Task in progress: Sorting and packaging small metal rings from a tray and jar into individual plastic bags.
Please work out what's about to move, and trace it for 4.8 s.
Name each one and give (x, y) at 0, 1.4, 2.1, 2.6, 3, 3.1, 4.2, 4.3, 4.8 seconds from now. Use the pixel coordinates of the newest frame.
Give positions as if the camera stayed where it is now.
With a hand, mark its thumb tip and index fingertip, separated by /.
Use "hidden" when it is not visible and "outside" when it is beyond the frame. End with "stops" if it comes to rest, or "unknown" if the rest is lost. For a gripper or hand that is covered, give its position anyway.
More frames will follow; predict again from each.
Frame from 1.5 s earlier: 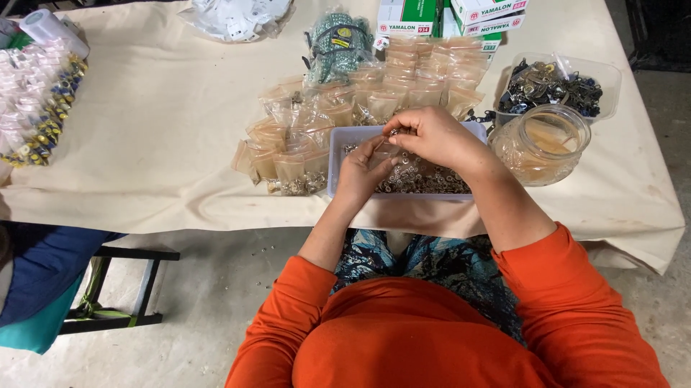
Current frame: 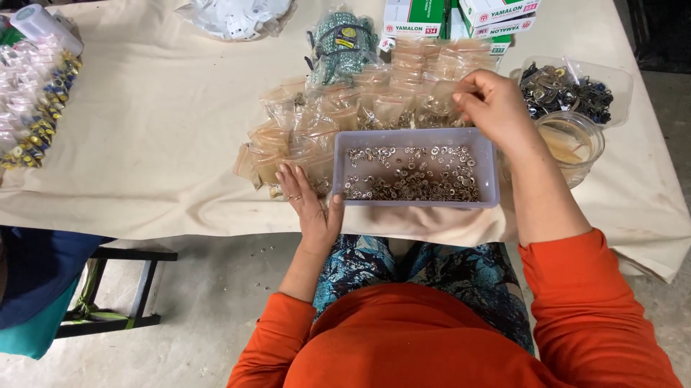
small clear zip bag: hidden hidden (548, 152) (486, 153) (419, 192) (414, 192) (422, 226) (422, 220) (415, 240)
left hand: (336, 196)/(296, 168) (343, 195)/(318, 164) (343, 196)/(318, 163) (428, 200)/(415, 155) (417, 174)/(425, 171) (421, 177)/(425, 176) (427, 223)/(440, 194) (413, 208)/(432, 196) (416, 226)/(434, 223)
right hand: (458, 100)/(455, 98) (526, 148)/(529, 155) (557, 146)/(541, 151) (516, 153)/(517, 125) (456, 188)/(454, 162) (454, 188)/(452, 166) (421, 227)/(411, 231) (425, 229)/(412, 226) (417, 237)/(433, 254)

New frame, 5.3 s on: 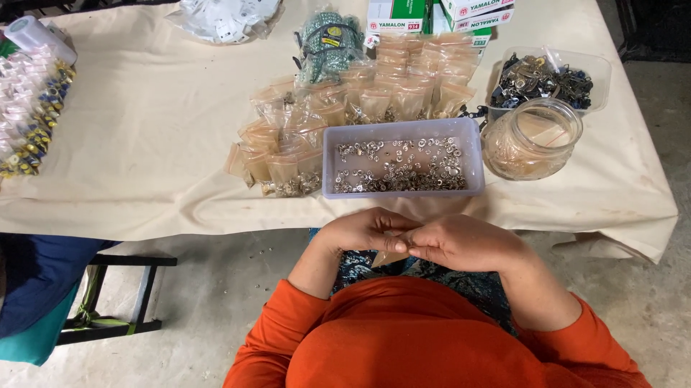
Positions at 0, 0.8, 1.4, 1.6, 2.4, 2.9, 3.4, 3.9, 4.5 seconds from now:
small clear zip bag: (391, 252) (397, 241) (387, 223) (384, 221) (383, 218) (355, 149) (372, 151) stops
pinch of small metal rings: hidden hidden hidden hidden hidden (408, 154) (409, 119) (394, 120) (391, 121)
left hand: (406, 249)/(426, 226) (399, 252)/(418, 231) (391, 228)/(408, 214) (390, 221)/(404, 209) (387, 219)/(402, 201) (369, 158)/(354, 127) (386, 158)/(372, 130) (389, 158)/(375, 131) (393, 157)/(380, 130)
right hand: (406, 249)/(409, 259) (384, 157)/(360, 152) (426, 176)/(446, 186) (432, 183)/(447, 190) (409, 175)/(406, 145) (415, 162)/(409, 162) (412, 126)/(400, 117) (395, 129)/(382, 118) (390, 130)/(378, 120)

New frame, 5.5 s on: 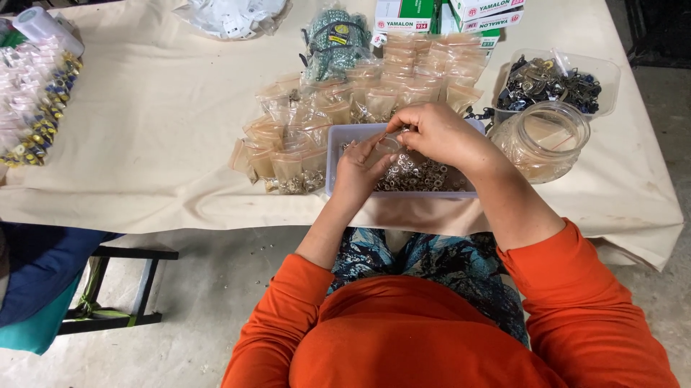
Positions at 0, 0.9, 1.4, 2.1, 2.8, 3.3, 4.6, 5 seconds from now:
left hand: (397, 157)/(386, 134) (384, 154)/(374, 133) (388, 154)/(378, 133) (394, 159)/(384, 136) (397, 158)/(387, 135) (399, 158)/(391, 135) (381, 155)/(371, 135) (390, 158)/(381, 137)
right hand: (404, 138)/(393, 136) (419, 180)/(418, 155) (417, 159)/(417, 158) (409, 134)/(403, 127) (403, 140)/(395, 134) (399, 142)/(391, 137) (402, 189)/(396, 180) (414, 144)/(410, 140)

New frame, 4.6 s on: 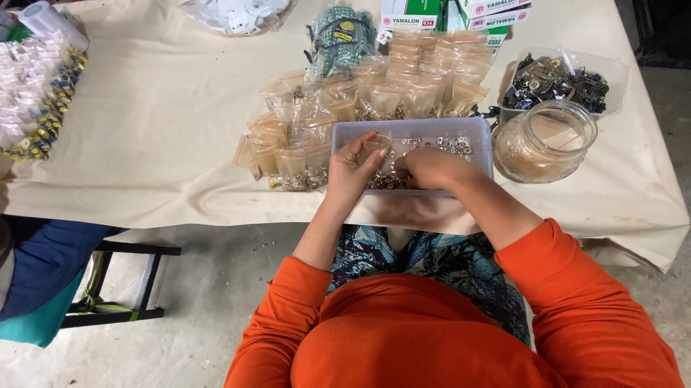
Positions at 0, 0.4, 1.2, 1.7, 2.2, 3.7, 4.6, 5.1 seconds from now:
small clear zip bag: (377, 151) (383, 153) (396, 155) (395, 154) (394, 155) (384, 154) (392, 157) (395, 158)
pinch of small metal rings: hidden (419, 143) (409, 125) (408, 122) (407, 126) hidden hidden hidden
left hand: (386, 153)/(377, 133) (395, 156)/(387, 135) (406, 157)/(398, 135) (404, 157)/(395, 135) (404, 156)/(396, 135) (395, 157)/(386, 136) (404, 160)/(395, 137) (406, 159)/(398, 136)
right hand: (407, 187)/(401, 179) (421, 142)/(417, 138) (411, 129)/(408, 115) (410, 129)/(407, 116) (411, 129)/(404, 123) (426, 169)/(428, 159) (419, 148)/(415, 144) (416, 153)/(414, 150)

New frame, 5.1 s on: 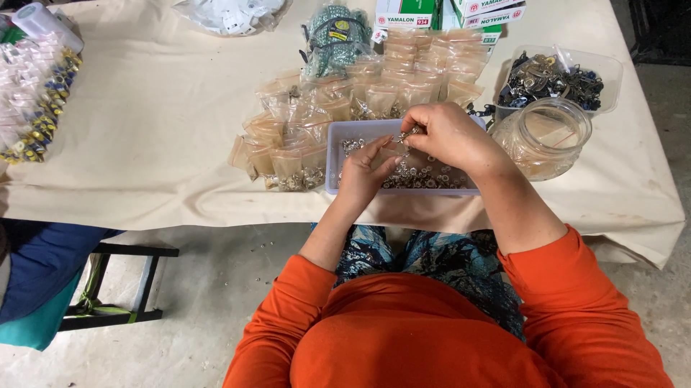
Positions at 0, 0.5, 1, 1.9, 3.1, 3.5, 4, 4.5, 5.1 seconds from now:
small clear zip bag: (390, 156) (390, 155) (391, 155) (377, 152) (389, 155) stops
left hand: (401, 158)/(393, 135) (401, 158)/(393, 135) (409, 158)/(401, 136) (386, 155)/(378, 134) (401, 159)/(393, 136) stops
right hand: (411, 151)/(408, 148) (404, 153)/(401, 147) (404, 146)/(395, 142) (401, 186)/(391, 162) (403, 137)/(398, 133) (403, 146)/(398, 143) (406, 148)/(399, 146) (400, 140)/(395, 136) (400, 136)/(393, 140)

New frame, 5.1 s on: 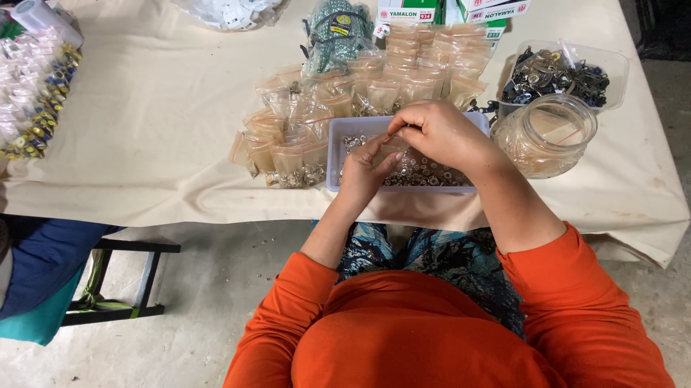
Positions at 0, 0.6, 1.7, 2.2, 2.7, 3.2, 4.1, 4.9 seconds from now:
small clear zip bag: (392, 152) (373, 150) (391, 154) (391, 153) (391, 152) (389, 151) (410, 147) (398, 102)
left hand: (405, 154)/(397, 133) (383, 148)/(374, 126) (400, 156)/(392, 134) (400, 155)/(393, 133) (400, 155)/(392, 132) (396, 154)/(391, 133) (401, 169)/(396, 133) (337, 177)/(305, 147)
right hand: (403, 133)/(395, 137) (399, 185)/(393, 176) (409, 138)/(403, 132) (407, 136)/(398, 130) (406, 131)/(395, 131) (423, 139)/(394, 143) (421, 141)/(416, 139) (405, 111)/(403, 106)

